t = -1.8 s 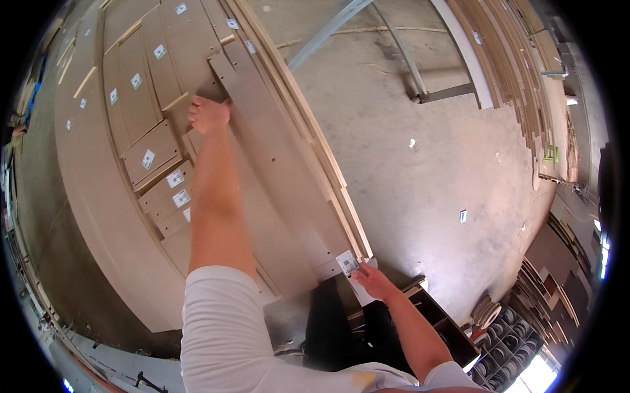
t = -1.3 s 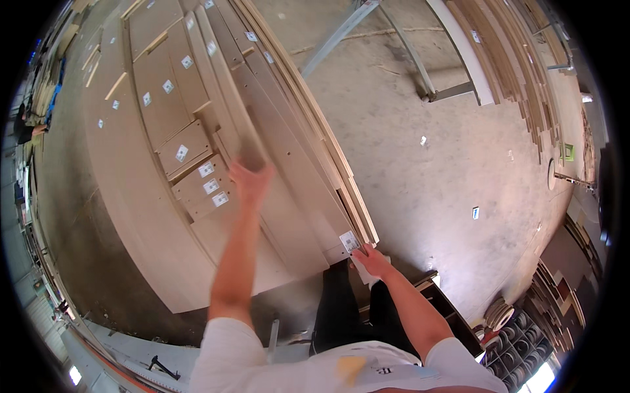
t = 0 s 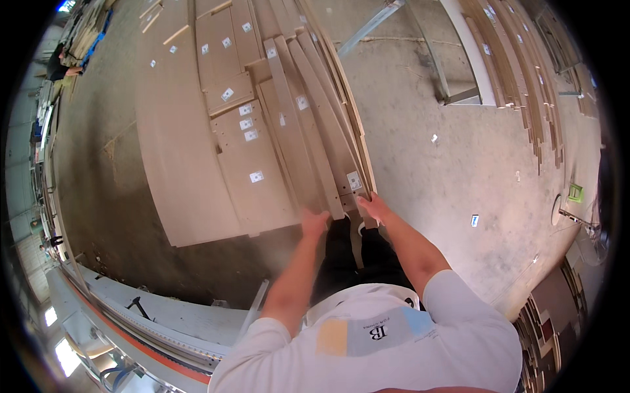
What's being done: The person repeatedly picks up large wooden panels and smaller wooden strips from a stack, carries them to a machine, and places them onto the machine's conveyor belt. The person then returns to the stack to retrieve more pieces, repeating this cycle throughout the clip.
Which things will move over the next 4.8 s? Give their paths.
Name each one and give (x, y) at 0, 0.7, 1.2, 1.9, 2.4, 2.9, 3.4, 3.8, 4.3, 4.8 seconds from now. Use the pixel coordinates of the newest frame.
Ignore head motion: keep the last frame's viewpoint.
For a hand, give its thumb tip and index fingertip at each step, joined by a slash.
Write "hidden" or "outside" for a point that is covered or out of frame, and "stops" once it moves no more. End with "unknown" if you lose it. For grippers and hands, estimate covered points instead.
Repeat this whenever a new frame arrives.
bundle of long wooden strips: (317, 123) (327, 124) (324, 129) (369, 156) (450, 173) (511, 152) (546, 123) (531, 87) (518, 55) (491, 6)
left hand: (330, 211)/(309, 207) (349, 198)/(330, 196) (370, 218)/(350, 209) (350, 141)/(374, 137) (445, 160)/(462, 155) (521, 127)/(520, 132) (529, 92)/(526, 100) (519, 71)/(513, 75) (511, 108)/(504, 110) (499, 143)/(492, 144)
right hand: (357, 198)/(365, 196) (366, 200)/(379, 193) (361, 208)/(369, 205) (416, 257)/(435, 238) (480, 272)/(487, 251) (510, 256)/(509, 248) (543, 213)/(534, 213) (550, 162)/(539, 166) (530, 122)/(522, 128) (514, 119)/(510, 122)

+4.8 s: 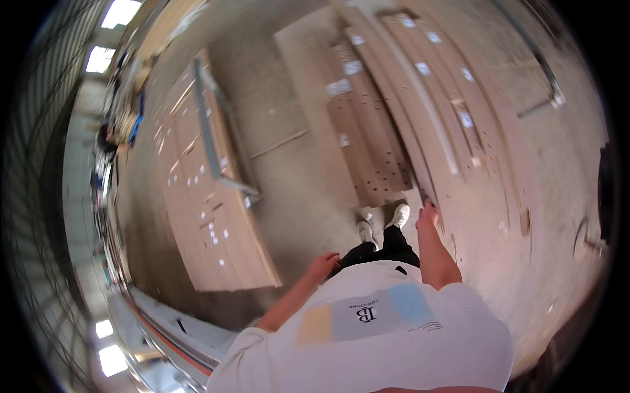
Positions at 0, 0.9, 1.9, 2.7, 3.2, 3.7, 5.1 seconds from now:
narrow labeled wooden strip: hidden hidden (230, 137) (230, 137) (221, 141) (180, 112) (368, 81)
short wooden strip with label and holes: hidden hidden (228, 147) (228, 147) (222, 141) (187, 93) (252, 111)
left hand: (337, 256)/(339, 254) (317, 291)/(319, 288) (254, 224)/(258, 225) (228, 157)/(216, 162) (215, 161)/(223, 164) (194, 157)/(190, 149) (239, 152)/(238, 144)
right hand: (428, 196)/(427, 198) (394, 227)/(395, 225) (217, 140)/(227, 126) (226, 147)/(236, 135) (218, 147)/(225, 133) (177, 152)/(186, 148) (392, 135)/(402, 127)

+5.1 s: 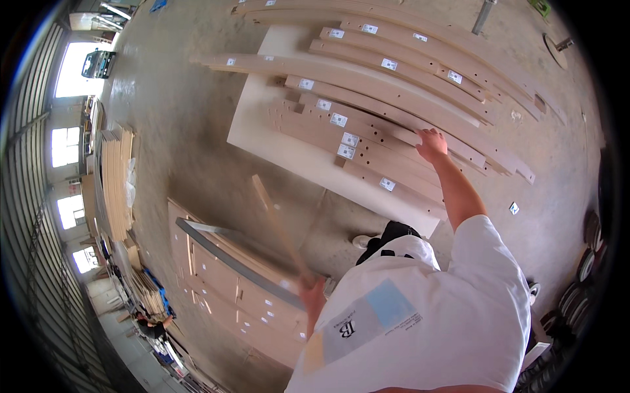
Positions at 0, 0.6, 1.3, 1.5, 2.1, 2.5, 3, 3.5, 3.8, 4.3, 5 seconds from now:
short wooden strip with label and holes: (282, 231) (293, 213) (218, 209) (204, 213) (186, 214) (184, 217) (197, 210) (216, 247) (212, 247) (252, 197) (340, 195)
short wooden strip with label and holes: (204, 234) (204, 234) (204, 234) (204, 234) (204, 234) (209, 239) (229, 256) (201, 280) (198, 271) (226, 203) (337, 189)
left hand: (320, 278)/(309, 272) (306, 279)/(286, 272) (228, 263)/(229, 257) (231, 255)/(234, 253) (223, 243)/(222, 244) (233, 251)/(235, 257) (252, 265)/(250, 269) (235, 293)/(237, 294) (238, 292)/(235, 292) (267, 261)/(258, 252) (294, 214)/(296, 188)
right hand: (419, 146)/(417, 131) (306, 232)/(294, 222) (197, 236)/(201, 234) (185, 236)/(187, 235) (191, 242)/(191, 238) (189, 240)/(191, 237) (184, 233)/(189, 233) (202, 273)/(209, 268) (217, 278)/(219, 275) (242, 240)/(251, 235) (387, 181)/(380, 165)

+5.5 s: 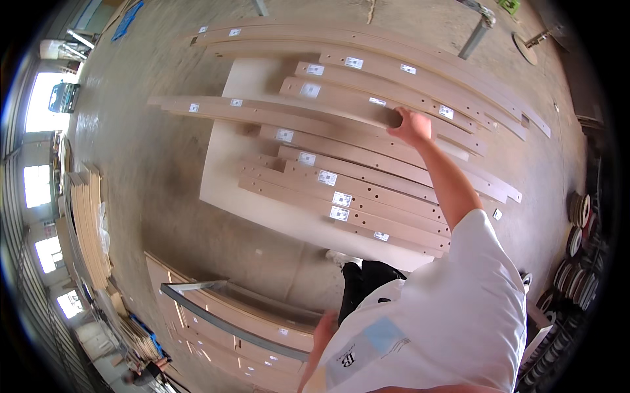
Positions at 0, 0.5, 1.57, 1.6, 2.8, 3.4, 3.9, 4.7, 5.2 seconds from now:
short wooden strip with label and holes: (359, 106) (365, 79) hidden hidden hidden hidden hidden hidden hidden
short wooden strip with label and holes: (359, 104) (363, 77) hidden hidden hidden hidden hidden hidden hidden
left hand: (341, 326)/(333, 313) (348, 333)/(339, 323) (341, 357)/(337, 354) (342, 357)/(340, 354) (337, 365)/(345, 369) (334, 364)/(340, 363) (333, 368)/(336, 367) (324, 365)/(329, 364) (329, 373)/(326, 372)
right hand: (392, 131)/(398, 111) (397, 100)/(401, 79) (297, 346)/(296, 346) (297, 352)/(295, 351) (304, 341)/(302, 340) (304, 342)/(302, 341) (303, 344)/(302, 344) (302, 353)/(300, 353) (324, 372)/(310, 366)

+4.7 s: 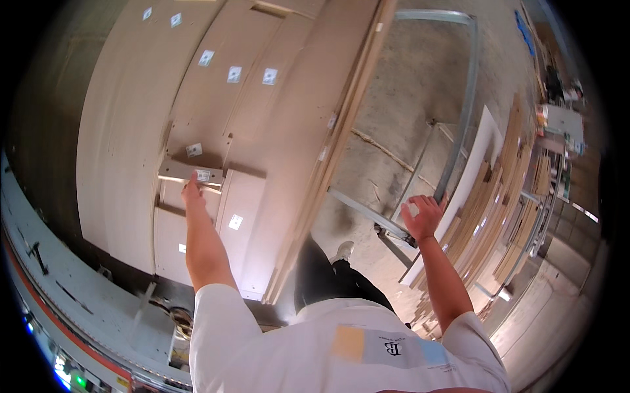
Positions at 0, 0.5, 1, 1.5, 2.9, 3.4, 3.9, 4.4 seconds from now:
stack of small wooden blocks: (191, 176) (265, 213) (407, 331) (440, 326) (468, 285) (470, 284) (470, 281) (472, 287)
left hand: (194, 172)/(194, 178) (258, 217)/(252, 208) (387, 322)/(388, 318) (426, 318)/(424, 315) (402, 306)/(399, 299) (390, 308)/(388, 300) (400, 314)/(397, 306) (393, 317)/(389, 311)
right hand: (407, 205)/(412, 204) (378, 247)/(392, 223) (390, 329)/(400, 318) (418, 325)/(428, 317) (450, 288)/(456, 286) (452, 287)/(459, 285) (454, 284)/(461, 284) (453, 290)/(455, 286)

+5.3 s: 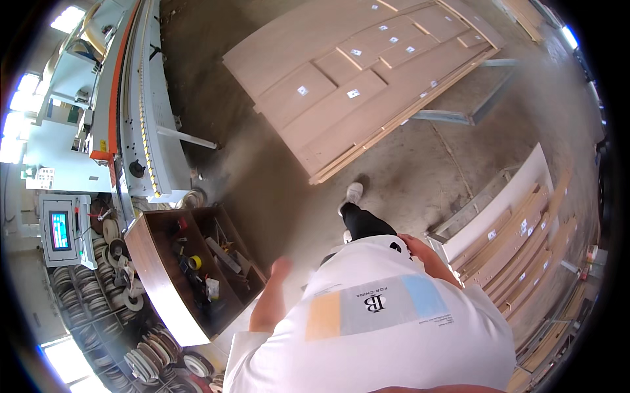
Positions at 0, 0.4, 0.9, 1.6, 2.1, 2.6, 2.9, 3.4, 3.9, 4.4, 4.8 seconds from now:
rectangular wooden panel with corner holes: (333, 108) (333, 108) (335, 108) (331, 103) (329, 106) (364, 98) (309, 88) (189, 124) (157, 154) (146, 157) (145, 144)
left hand: (292, 264)/(293, 263) (287, 204)/(288, 204) (290, 146)/(291, 148) (290, 142)/(291, 144) (295, 146)/(295, 150) (275, 133)/(281, 134) (247, 111)/(258, 115) (184, 125)/(190, 123) (152, 171)/(153, 175) (139, 174)/(137, 185) (136, 161)/(134, 172)
right hand: (399, 235)/(397, 236) (366, 201)/(365, 205) (343, 217)/(343, 224) (282, 155)/(288, 154) (291, 156)/(303, 143) (357, 105)/(366, 108) (342, 103)/(344, 102) (246, 105)/(255, 105) (195, 126)/(202, 125) (184, 126)/(188, 125) (179, 112)/(181, 111)

